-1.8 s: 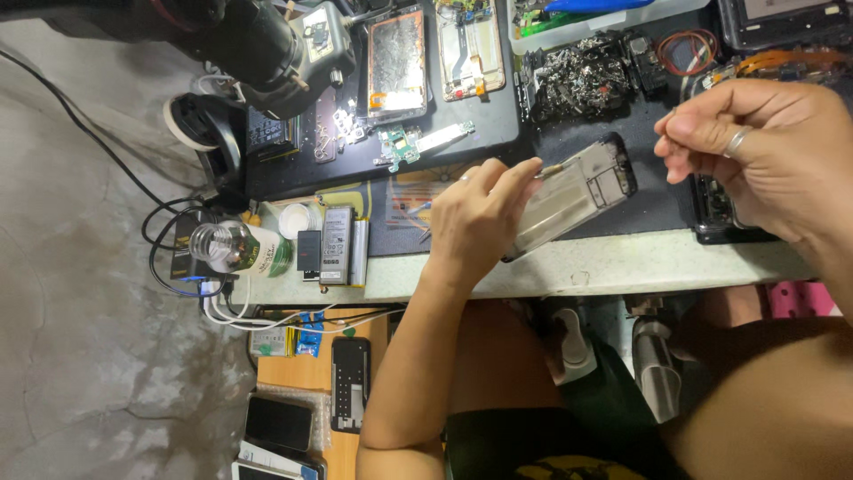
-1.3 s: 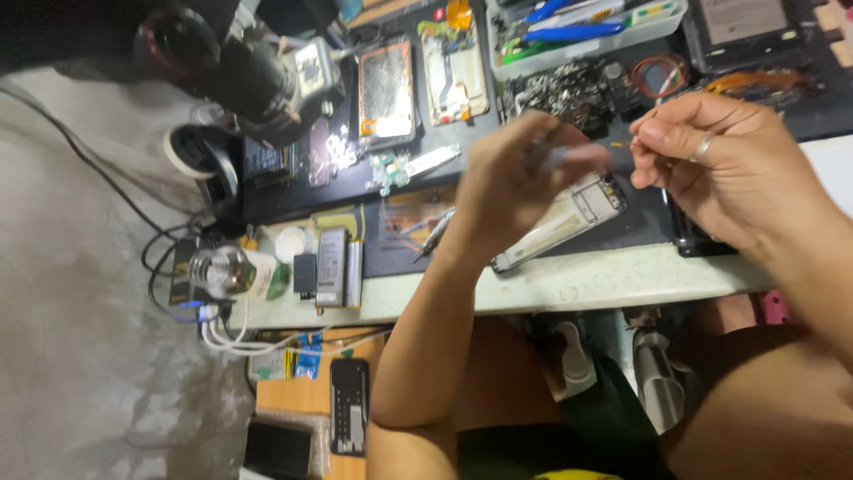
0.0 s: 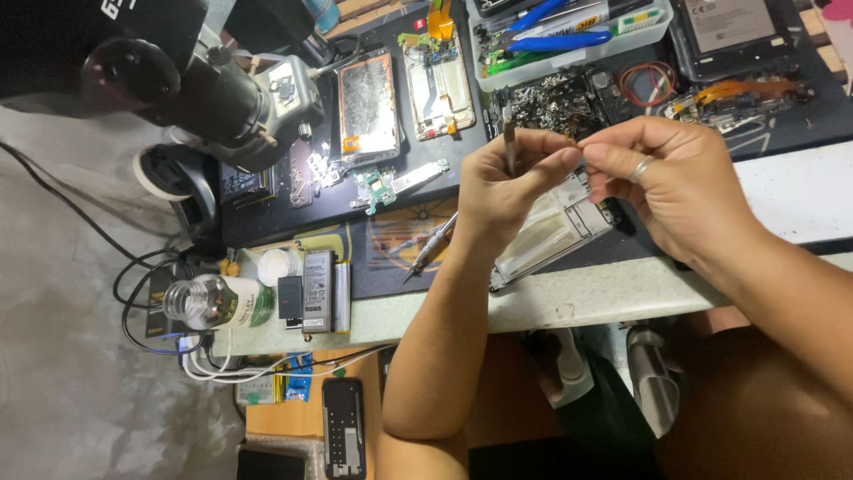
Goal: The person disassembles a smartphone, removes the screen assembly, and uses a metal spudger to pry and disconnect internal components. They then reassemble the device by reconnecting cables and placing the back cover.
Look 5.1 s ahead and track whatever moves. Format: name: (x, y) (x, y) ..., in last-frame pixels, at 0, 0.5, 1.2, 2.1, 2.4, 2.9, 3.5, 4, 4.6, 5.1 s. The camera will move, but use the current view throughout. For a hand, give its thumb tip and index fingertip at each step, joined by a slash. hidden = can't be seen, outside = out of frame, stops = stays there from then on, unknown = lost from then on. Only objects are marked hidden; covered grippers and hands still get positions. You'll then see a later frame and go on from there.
metal craft knife: (509, 140) (510, 145) (505, 148) (302, 186) (299, 187) (305, 177) (359, 161) (460, 215) (463, 312) (465, 376)
small orange flex cable: (580, 148) (578, 154) (578, 157) (455, 159) (426, 160) (439, 159) (449, 154) stops
white phone back cover: (797, 195) (797, 195) (797, 195) (797, 195) (797, 195) (797, 195) (797, 195) hidden hidden (755, 219)
left hand: (565, 156)/(566, 151) (564, 157)/(563, 158) (566, 163)/(563, 157) (328, 165)/(348, 179) (320, 161)/(343, 178) (334, 153)/(353, 169) (408, 147)/(421, 163) (515, 236)/(505, 208) (410, 382)/(412, 385) (479, 389)/(451, 379)
right hand: (600, 148)/(594, 150) (596, 155)/(589, 155) (596, 160)/(591, 159) (477, 159)/(481, 149) (454, 160)/(453, 159) (476, 163)/(479, 157) (565, 197)/(558, 188) (587, 197)/(587, 177) (622, 247)/(622, 202) (640, 252)/(635, 184)

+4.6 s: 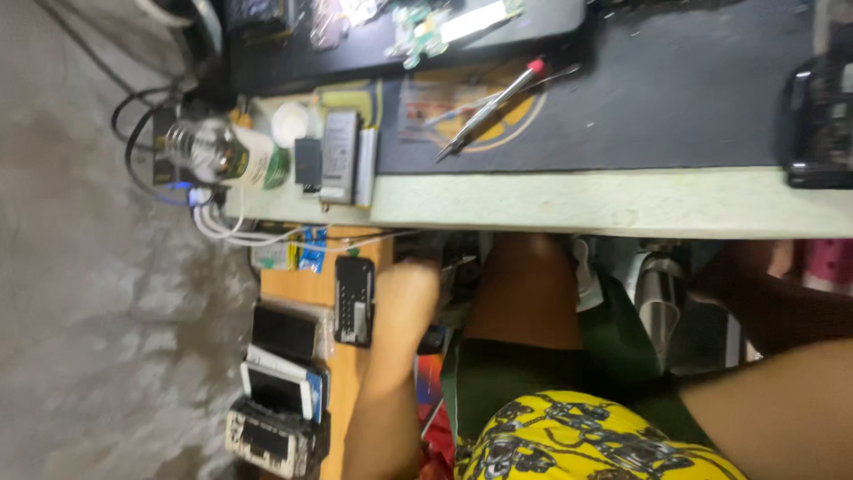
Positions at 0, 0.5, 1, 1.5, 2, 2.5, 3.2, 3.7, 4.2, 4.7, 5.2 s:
metal craft knife: (516, 203) (498, 275) outside outside outside outside (729, 24) (746, 37) outside outside outside
black smartphone body with battery: hidden outside outside (847, 142) outside outside outside outside outside (727, 33) (694, 121)
left hand: (426, 272)/(427, 275) (512, 290)/(483, 276) outside (763, 29)/outside outside (799, 27)/outside (788, 48)/outside (744, 41)/outside outside outside outside
right hand: (739, 148)/(763, 84) (755, 159)/(789, 62) (806, 183)/(841, 68) (817, 164)/outside outside outside outside outside outside outside (759, 101)/(754, 32)

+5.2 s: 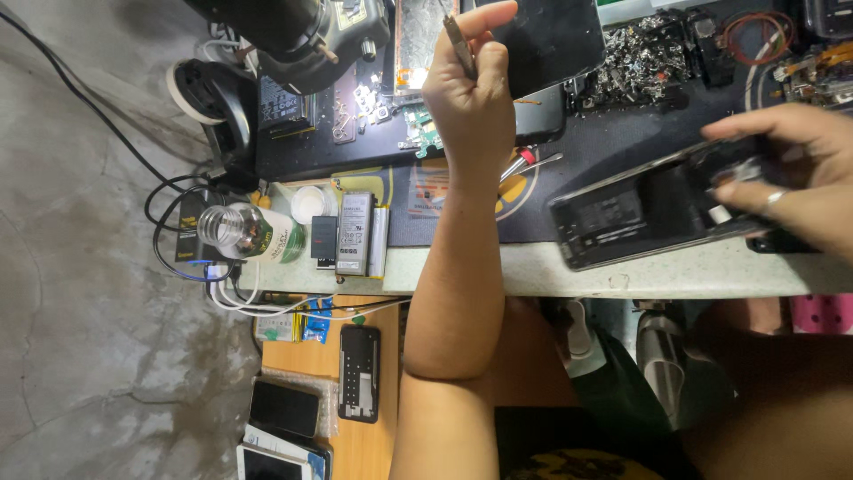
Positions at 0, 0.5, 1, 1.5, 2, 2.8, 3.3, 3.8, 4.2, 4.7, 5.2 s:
metal craft knife: (460, 47) (471, 47) (484, 43) (487, 47) (592, 82) (385, 334) (454, 329) (539, 159) (609, 164) (594, 158) (522, 103)
white phone back cover: (546, 40) (552, 44) (555, 7) (572, 6) (718, 55) (445, 333) (453, 346) hidden hidden hidden hidden
black smartphone body with battery: (666, 203) (612, 223) (603, 227) (603, 227) (603, 227) (612, 217) (600, 217) (625, 183) outside outside (689, 112)
left hand: (495, 42)/(506, 18) (502, 43)/(508, 20) (513, 41)/(521, 4) (523, 32)/outside (632, 87)/(637, 34) (411, 332)/(420, 311) (451, 333)/(446, 330) (564, 181)/(548, 157) (636, 90)/(627, 103) (627, 96)/(632, 94) (581, 113)/(561, 108)
right hand: (716, 189)/(703, 137) (622, 188)/(629, 165) (569, 173)/(578, 169) (634, 69)/(632, 69) (770, 70)/(767, 76) (670, 262)/(644, 187) (647, 257)/(609, 174) (685, 202)/(655, 126) outside (810, 38)/outside (740, 127)/(744, 78)

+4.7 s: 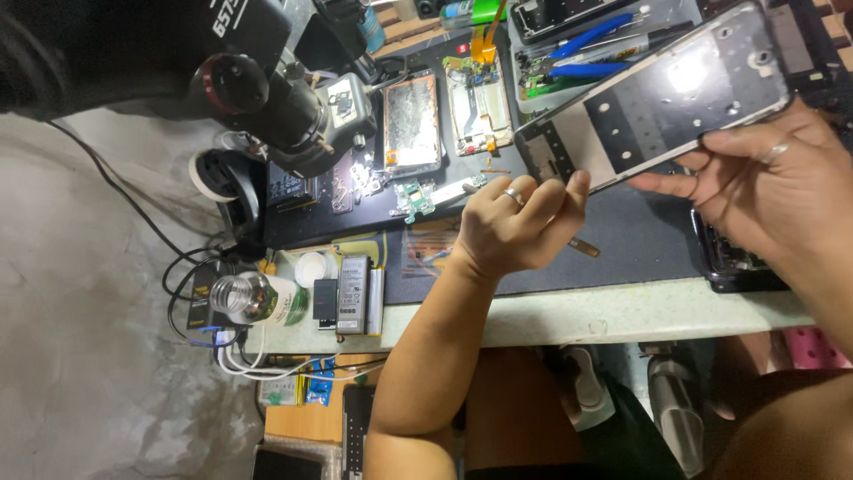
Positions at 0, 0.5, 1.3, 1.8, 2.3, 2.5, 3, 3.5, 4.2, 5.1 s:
metal craft knife: (553, 232) (489, 186) (513, 220) (516, 218) (516, 219) (517, 223) (523, 221) (520, 215) (524, 208) (457, 228)
black smartphone body with battery: (653, 104) (634, 187) (590, 254) (589, 255) (587, 258) (584, 260) (591, 262) (590, 258) (595, 260) (590, 267)
left hand: (574, 180)/(578, 179) (539, 193)/(523, 188) (527, 244)/(515, 231) (529, 246)/(511, 228) (529, 247)/(509, 230) (531, 250)/(511, 234) (536, 247)/(518, 231) (534, 247)/(520, 227) (545, 226)/(523, 212) (445, 238)/(445, 230)
right hand: (718, 129)/(687, 94) (686, 195)/(682, 153) (658, 235)/(642, 202) (654, 263)/(674, 247) (621, 248)/(619, 231) (614, 248)/(621, 240) (611, 244)/(628, 239) (645, 231)/(648, 220) (646, 241)/(635, 222) (612, 247)/(606, 235)

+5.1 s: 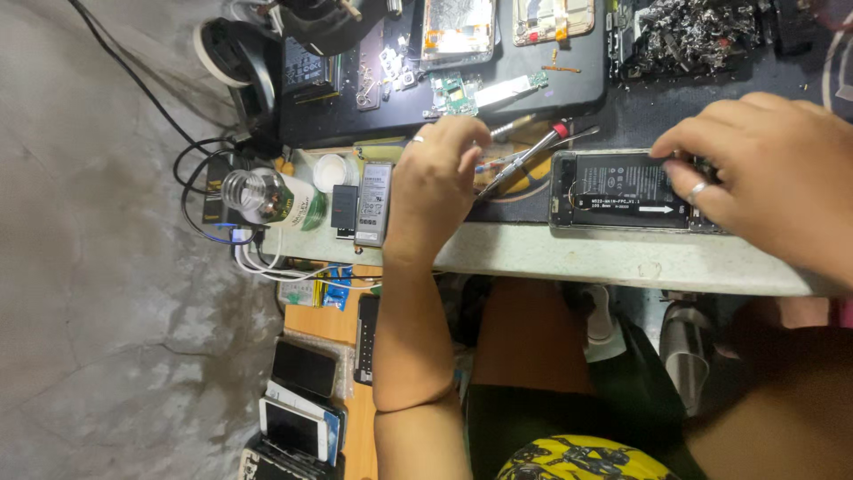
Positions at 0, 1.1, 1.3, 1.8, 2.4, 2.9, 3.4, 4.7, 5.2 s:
metal craft knife: (496, 133) (502, 200) stops
red-capped precision screwdriver: (520, 163) (564, 192) (649, 205) (682, 210) (680, 205) (688, 228) (701, 247) (648, 226) (668, 229)
left hand: (481, 144)/(483, 134) (581, 186)/(567, 173) (653, 214)/(645, 205) (664, 245)/(661, 237) (665, 245)/(663, 239) (647, 220)/(659, 207) (670, 280)/(702, 242) (650, 236)/(643, 228) (666, 247)/(659, 247)
right hand: (677, 169)/(673, 154) (731, 184)/(713, 169) (729, 183)/(723, 171) (735, 177)/(725, 171) (732, 178)/(725, 165) (719, 186)/(706, 171) (701, 185)/(690, 170) (706, 174)/(704, 160) (710, 172)/(703, 161)

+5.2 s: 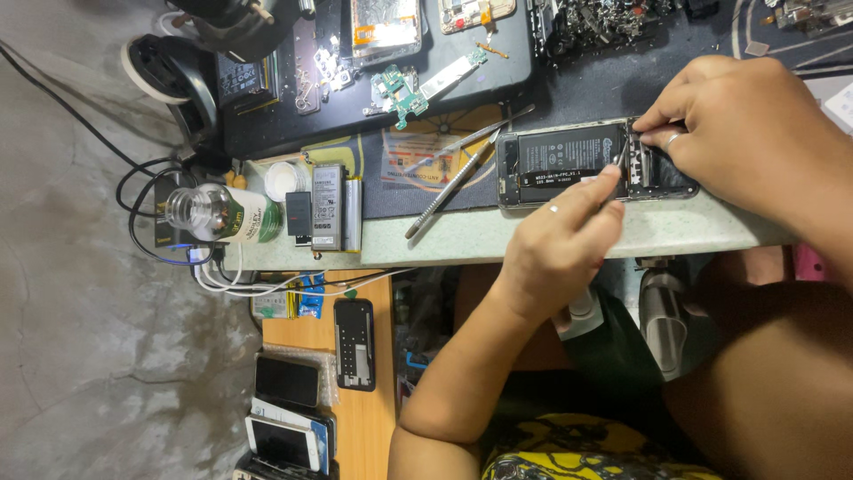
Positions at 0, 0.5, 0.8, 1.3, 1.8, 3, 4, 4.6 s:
black smartphone body with battery: (597, 163) (602, 161) (607, 156) (596, 170) (623, 175) (613, 166) stops
red-capped precision screwdriver: (613, 193) (580, 201) (504, 175) (444, 149) (442, 143) (474, 163) (429, 167) (403, 151)
left hand: (614, 212)/(607, 213) (591, 200)/(582, 198) (513, 183)/(500, 174) (441, 148)/(433, 140) (432, 147)/(426, 141) (515, 190)/(517, 167) (462, 184)/(465, 158) (441, 163)/(440, 154)
right hand: (652, 132)/(645, 122) (646, 135)/(645, 109) (646, 152)/(648, 100) (604, 195)/(593, 116) (612, 155)/(617, 145) (544, 145)/(544, 149) (684, 121)/(691, 86) (711, 148)/(696, 101)

